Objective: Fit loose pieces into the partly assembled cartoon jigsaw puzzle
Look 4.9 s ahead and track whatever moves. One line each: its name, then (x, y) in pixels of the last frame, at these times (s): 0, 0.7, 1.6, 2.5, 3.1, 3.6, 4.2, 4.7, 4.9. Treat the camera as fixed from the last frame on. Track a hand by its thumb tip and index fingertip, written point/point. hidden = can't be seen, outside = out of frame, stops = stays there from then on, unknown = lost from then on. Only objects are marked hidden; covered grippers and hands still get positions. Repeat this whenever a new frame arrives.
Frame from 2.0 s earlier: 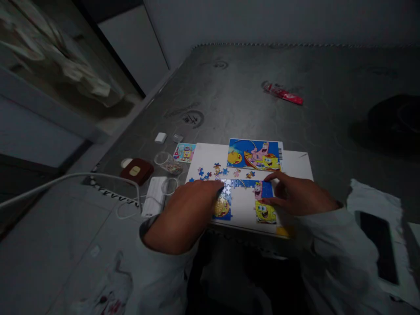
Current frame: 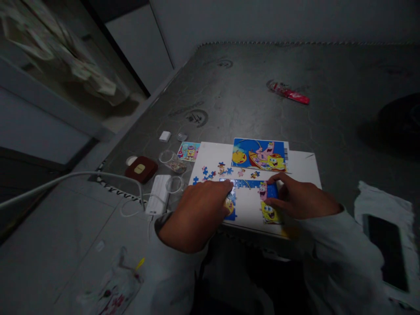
left hand: (223, 206)/(231, 189) (220, 204)/(229, 191) (220, 198)/(228, 191) stops

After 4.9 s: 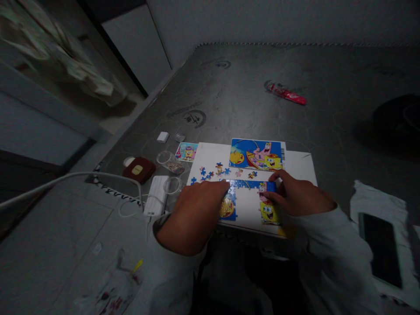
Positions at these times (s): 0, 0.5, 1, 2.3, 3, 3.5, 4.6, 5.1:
left hand: (218, 199)/(228, 189) (204, 187)/(213, 179) (195, 195)/(195, 192) (222, 207)/(211, 205) (216, 204)/(209, 202) (210, 198)/(202, 198) (186, 171)/(199, 158) (193, 170)/(198, 172)
right hand: (265, 192)/(271, 182) (265, 192)/(271, 182) (262, 193)/(268, 184) (272, 211)/(282, 217) (270, 213)/(279, 216) (291, 193)/(299, 197) (275, 185)/(281, 186) (253, 176)/(259, 174)

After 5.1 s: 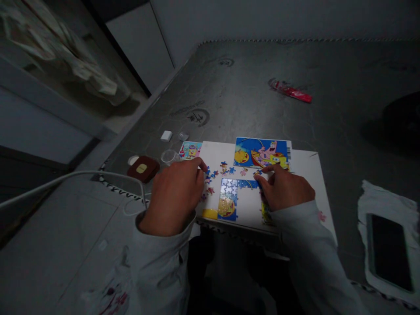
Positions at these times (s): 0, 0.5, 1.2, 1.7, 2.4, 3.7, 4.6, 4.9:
yellow and brown puzzle piece: (257, 173) (257, 174) (259, 176) (257, 176) (243, 199) stops
left hand: (198, 169)/(202, 171) (198, 170)/(204, 171) (197, 168)/(202, 170) (192, 170)/(199, 171) (226, 186)/(220, 187) (225, 184)/(218, 184) (202, 175)/(204, 174) (214, 173)/(217, 170)
right hand: (258, 175)/(264, 173) (255, 176)/(262, 173) (259, 177)/(263, 178) (263, 175)/(264, 176) (249, 193)/(252, 199) (252, 195)/(259, 200) (267, 189)/(274, 192) (264, 190)/(270, 193)

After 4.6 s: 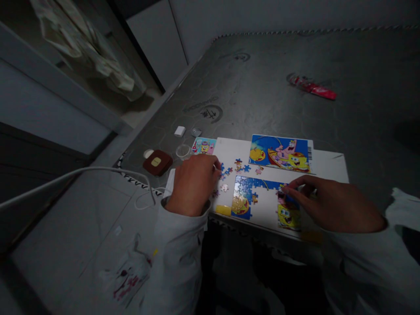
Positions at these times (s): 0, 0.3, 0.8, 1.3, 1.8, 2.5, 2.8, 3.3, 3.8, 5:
dark red puzzle piece: (224, 187) (224, 187) (224, 187) (224, 187) (224, 187) (224, 187) (224, 187) (225, 187) (239, 189) (257, 193)
left hand: (217, 171)/(218, 170) (228, 170)/(232, 167) (230, 163)/(234, 158) (233, 162)/(234, 160) (215, 167)/(220, 165) (218, 171)/(223, 166) (222, 185)/(224, 178) (220, 188)/(225, 184) (235, 189)/(238, 190) (250, 188)/(246, 190)
right hand: (283, 190)/(290, 193) (280, 190)/(285, 194) (280, 191)/(285, 194) (281, 190)/(286, 194) (280, 191)/(285, 193) (279, 190)/(285, 195) (279, 190)/(285, 194) (279, 190)/(285, 195) (274, 192)/(280, 195) (266, 191)/(265, 195)

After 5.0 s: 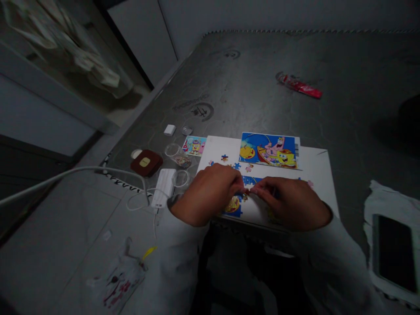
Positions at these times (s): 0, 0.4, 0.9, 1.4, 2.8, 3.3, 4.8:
dark red puzzle piece: (247, 191) (218, 185) (216, 182) (216, 182) (216, 182) (216, 182) hidden
left hand: (240, 185)/(236, 188) (215, 182)/(210, 183) (213, 172)/(210, 176) (218, 171)/(212, 178) (217, 170)/(213, 175) (218, 170)/(214, 173) (247, 170)/(249, 168)
right hand: (256, 188)/(255, 192) (271, 182)/(272, 187) (314, 185)/(317, 188) (319, 195)/(318, 187) (304, 199)/(303, 194) (299, 184)/(298, 181) (292, 178)/(294, 179)

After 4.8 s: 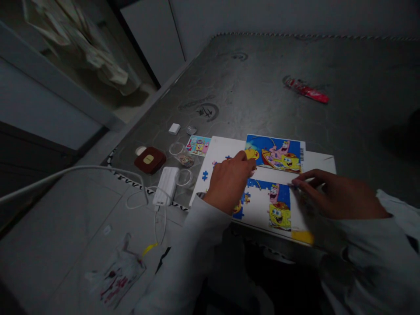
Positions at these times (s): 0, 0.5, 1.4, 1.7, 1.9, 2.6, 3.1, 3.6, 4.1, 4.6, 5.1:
blue puzzle piece: (240, 167) (240, 167) (240, 167) (240, 167) (240, 167) (240, 167) (241, 169) (242, 170) (253, 179) (249, 188) (249, 188)
left hand: (250, 173)/(252, 170) (250, 172)/(254, 168) (254, 176)/(254, 174) (232, 165)/(234, 163) (220, 163)/(220, 161) (233, 167)/(237, 165) (237, 169)/(240, 166) (238, 168)/(244, 167) (251, 178)/(251, 179) (241, 186)/(240, 187) (244, 183)/(240, 184)
right hand: (296, 183)/(298, 184) (281, 184)/(284, 185) (276, 185)/(278, 187) (276, 185)/(279, 187) (277, 186)/(279, 187) (258, 186)/(251, 174) (262, 186)/(259, 175) (261, 186)/(258, 178) (258, 180)/(257, 182) (255, 188)/(257, 193) (254, 188)/(258, 193)

